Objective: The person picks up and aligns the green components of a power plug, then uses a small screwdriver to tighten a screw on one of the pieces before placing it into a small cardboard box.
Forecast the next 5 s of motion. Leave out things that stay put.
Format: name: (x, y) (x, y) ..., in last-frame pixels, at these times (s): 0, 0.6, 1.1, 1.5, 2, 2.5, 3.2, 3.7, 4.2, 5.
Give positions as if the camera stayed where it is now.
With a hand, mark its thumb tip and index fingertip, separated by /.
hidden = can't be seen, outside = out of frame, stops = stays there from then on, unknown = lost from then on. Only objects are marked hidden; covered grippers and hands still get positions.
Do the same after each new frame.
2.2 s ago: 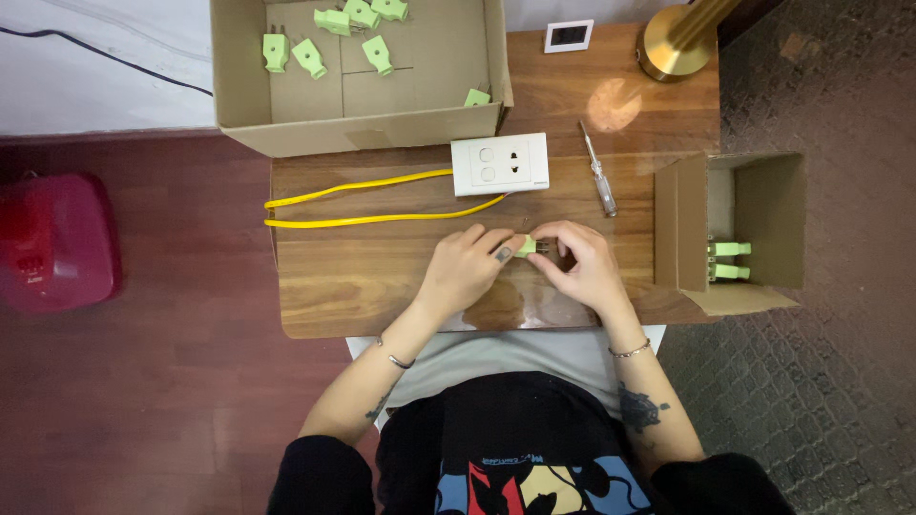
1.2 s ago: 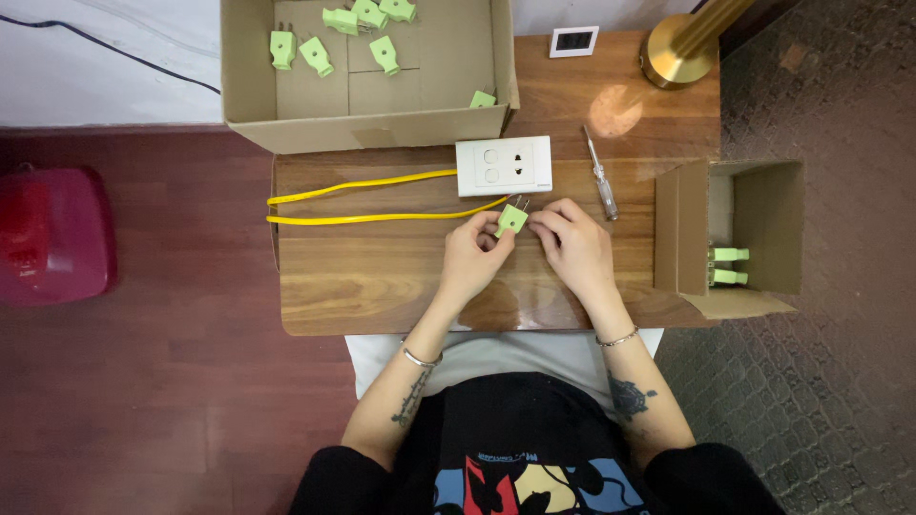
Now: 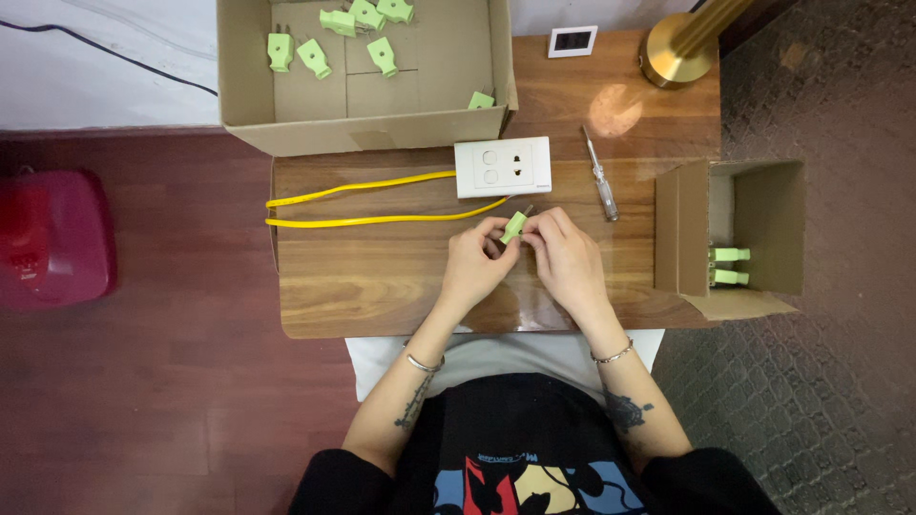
small clear-handled screwdriver: (600, 176) (600, 176) (600, 176) (602, 181) (604, 193) (576, 261) (554, 258) (549, 255) stops
right hand: (522, 235)/(528, 235) (520, 235)/(528, 230) (597, 202)/(614, 187) (601, 205)/(617, 205) (607, 214)/(619, 213) (588, 275)/(591, 267) (567, 273)/(570, 266) (561, 264)/(565, 251) stops

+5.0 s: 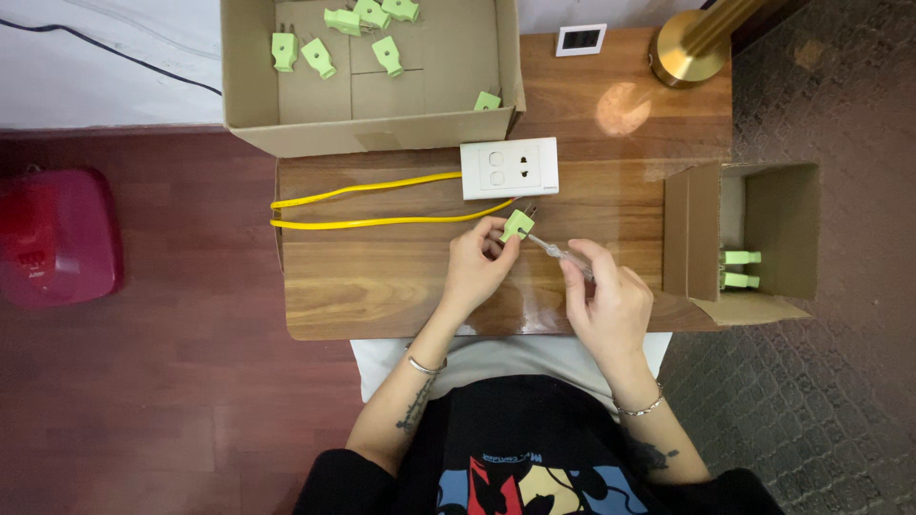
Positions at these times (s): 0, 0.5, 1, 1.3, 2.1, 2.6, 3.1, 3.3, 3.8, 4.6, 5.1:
right hand: (571, 266)/(573, 249) (568, 262)/(576, 243) (564, 273)/(561, 253) (562, 268)/(568, 249) (562, 268)/(570, 243) (568, 265)/(566, 251) (560, 270)/(563, 262) stops

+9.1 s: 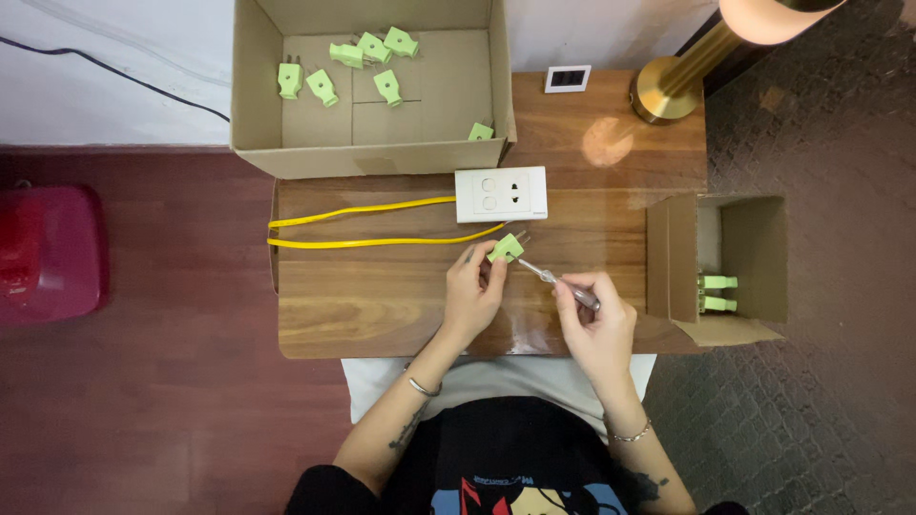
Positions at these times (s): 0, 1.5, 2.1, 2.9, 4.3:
light green power plug: (507, 249) (504, 254) (513, 259) (766, 281) hidden
small clear-handled screwdriver: (551, 279) (580, 219) stops
left hand: (499, 260)/(502, 249) (499, 267)/(500, 254) (510, 268)/(506, 254) (738, 273)/(752, 276) (725, 256)/(729, 265)
right hand: (560, 288)/(563, 283) (575, 234)/(589, 229) (589, 236)/(596, 223) (591, 238)/(596, 226) (596, 229)/(598, 217)

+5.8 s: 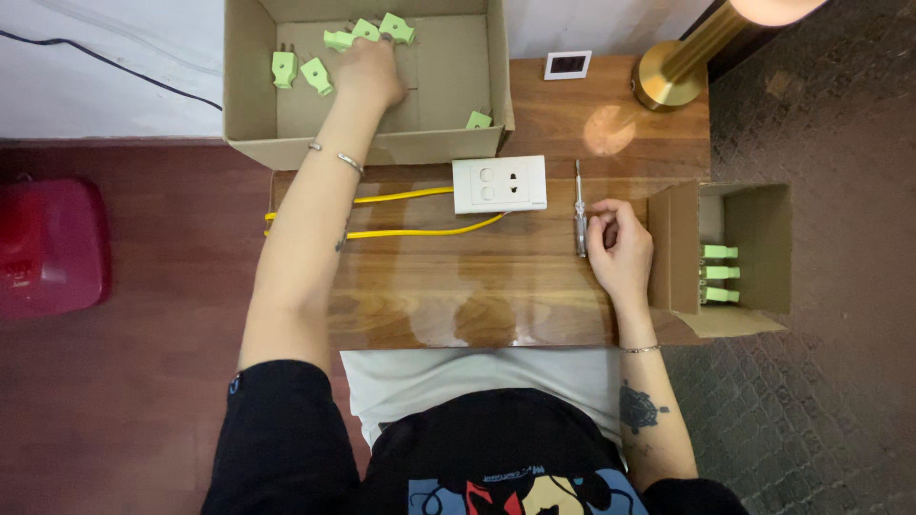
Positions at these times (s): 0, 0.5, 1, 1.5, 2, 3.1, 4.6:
small clear-handled screwdriver: (580, 212) (580, 212) (580, 212) (580, 212) (580, 212) (579, 210) (543, 238)
light green power plug: hidden hidden (452, 91) (492, 242) (518, 261) (513, 252) (512, 251)
left hand: (397, 85)/(384, 51) (384, 92)/(376, 71) (446, 109)/(471, 56) (500, 258)/(509, 224) (517, 272)/(527, 253) (516, 262)/(513, 243) (516, 262)/(512, 244)
right hand: (597, 222)/(595, 212) (596, 221)/(595, 213) (596, 224)/(593, 218) (592, 226)/(590, 216) (590, 224)/(587, 215) (584, 224)/(588, 218) (535, 240)/(540, 230)

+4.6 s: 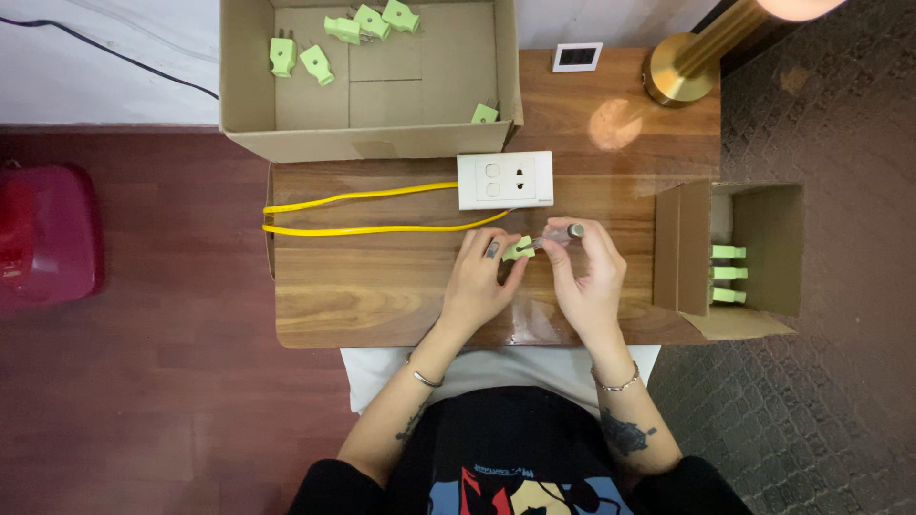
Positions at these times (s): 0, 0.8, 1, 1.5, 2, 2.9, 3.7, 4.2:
small clear-handled screwdriver: (554, 237) (546, 235) (545, 234) (537, 241) (527, 254) (541, 237) stops
right hand: (545, 238)/(549, 229) (539, 236)/(539, 216) (536, 236)/(537, 214) (517, 241)/(527, 232) (515, 251)/(513, 249) (526, 239)/(533, 230) (537, 250)/(527, 209) (548, 239)/(521, 238)

